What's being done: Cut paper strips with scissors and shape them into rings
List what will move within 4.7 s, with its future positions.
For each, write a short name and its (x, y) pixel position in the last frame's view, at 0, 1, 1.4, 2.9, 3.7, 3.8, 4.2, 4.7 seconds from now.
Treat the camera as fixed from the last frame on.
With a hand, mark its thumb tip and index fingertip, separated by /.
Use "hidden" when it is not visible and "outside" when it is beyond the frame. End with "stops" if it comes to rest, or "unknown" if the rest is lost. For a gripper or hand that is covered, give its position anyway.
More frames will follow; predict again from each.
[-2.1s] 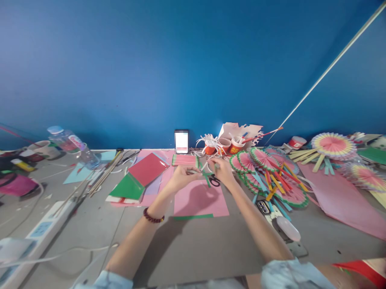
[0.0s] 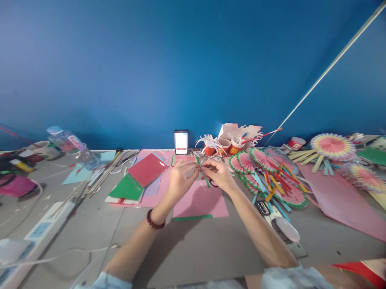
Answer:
short green paper strip: (199, 166) (199, 164) (215, 154) (205, 163) (204, 165) (204, 165) (211, 183) (216, 215)
left hand: (198, 169)/(201, 168) (186, 161)/(188, 162) (176, 155)/(177, 155) (197, 154)/(200, 160) (201, 161)/(200, 162) (201, 161)/(200, 161) (198, 184)/(203, 181) (206, 218)/(210, 219)
right hand: (201, 169)/(201, 168) (205, 168)/(203, 169) (222, 160)/(220, 160) (218, 165)/(211, 167) (208, 167)/(207, 167) (208, 166)/(208, 169) (216, 185)/(219, 190) (220, 213)/(225, 217)

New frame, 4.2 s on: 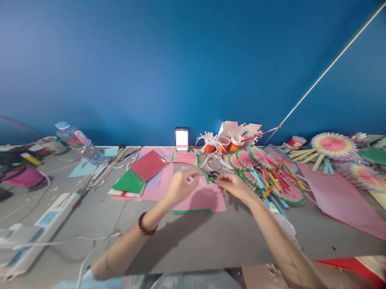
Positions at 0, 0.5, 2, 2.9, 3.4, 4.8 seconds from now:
short green paper strip: (209, 178) (214, 210) (216, 210) (219, 210) (221, 209) (224, 208)
left hand: (197, 179)/(202, 176) (204, 213)/(208, 214) (208, 217)/(210, 212) (212, 226)/(218, 217) (211, 227)/(218, 216) (214, 219)/(215, 215)
right hand: (215, 181)/(217, 186) (219, 208)/(223, 213) (220, 209)/(224, 212) (221, 209)/(225, 214) (222, 208)/(230, 212) (229, 205)/(234, 211)

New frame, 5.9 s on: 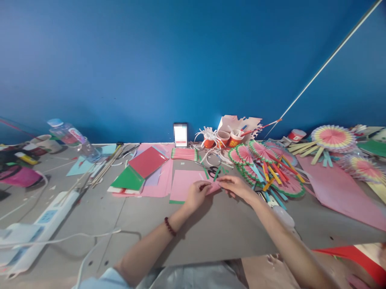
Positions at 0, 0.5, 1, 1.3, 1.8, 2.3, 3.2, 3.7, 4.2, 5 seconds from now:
black-handled scissors: (213, 170) (213, 170) (213, 170) (214, 172) (228, 177) (233, 191) stops
short green paper strip: (217, 175) (219, 172) (211, 173) (210, 172) (210, 171) (209, 170) (208, 173) (211, 174) (211, 173) (208, 176)
left hand: (210, 185)/(214, 188) (213, 186)/(215, 186) (211, 183)/(210, 186) (212, 183)/(210, 185) (210, 183)/(208, 182) (209, 182)/(207, 182) (210, 183)/(208, 185) stops
right hand: (219, 184)/(217, 181) (213, 182)/(215, 184) (219, 173)/(216, 173) (215, 175)/(214, 174) (226, 181)/(229, 181) (232, 196)/(230, 193) (233, 195)/(234, 197) (232, 194)/(234, 195) unknown

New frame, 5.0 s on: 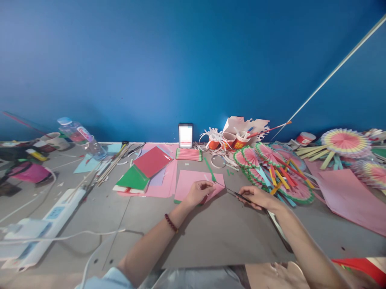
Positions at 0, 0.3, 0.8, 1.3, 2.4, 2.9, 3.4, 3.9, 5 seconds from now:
black-handled scissors: (239, 196) (239, 185) (243, 187) (246, 186) (236, 195) (237, 193) (237, 193) (240, 192) (234, 186)
short green paper strip: (213, 178) (219, 169) (232, 167) (229, 170) stops
left hand: (217, 187)/(214, 189) (216, 187)/(213, 188) (216, 186)/(213, 187) (215, 186)/(213, 187) (215, 185)/(214, 187) (215, 185)/(214, 189) (215, 185)/(214, 189) (215, 184)/(214, 190) (221, 200)/(221, 200)
right hand: (238, 196)/(240, 199) (238, 186)/(240, 189) (240, 186)/(244, 190) (240, 183)/(245, 189) (237, 198)/(236, 198) (237, 197)/(238, 197) (237, 196)/(238, 195) (238, 193)/(239, 195) (233, 186)/(235, 186)

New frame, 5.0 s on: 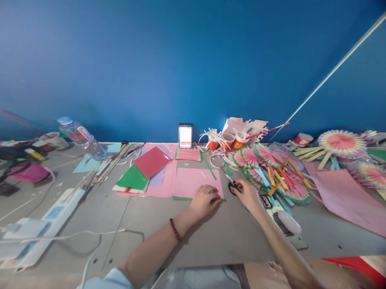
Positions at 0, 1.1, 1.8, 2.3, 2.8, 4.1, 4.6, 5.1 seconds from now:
curled white paper strip: (217, 161) (217, 161) (217, 161) (217, 161) (217, 163) (197, 177) (197, 177) (197, 180)
left hand: (220, 200)/(221, 200) (217, 197)/(220, 198) (218, 198)/(220, 198) (215, 198)/(215, 198) (198, 195)/(201, 195) (199, 191)/(201, 182) (199, 190)/(201, 185) (198, 188)/(200, 191)
right hand: (232, 187)/(234, 186) (222, 196)/(222, 199) (222, 196)/(222, 198) (219, 197)/(218, 199) (215, 173)/(212, 173) (202, 184)/(203, 184) (204, 187)/(200, 182) (203, 187)/(203, 189)

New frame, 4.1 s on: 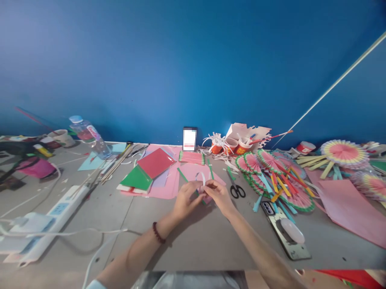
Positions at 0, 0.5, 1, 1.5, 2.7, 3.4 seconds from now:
curled white paper strip: (201, 179) (201, 179) (201, 183) (201, 184) (187, 176) (167, 171)
left hand: (202, 194)/(204, 185) (202, 193)/(204, 188) (201, 191)/(203, 193) (200, 191)/(200, 195) (184, 177)/(185, 178) (193, 187)/(194, 184)

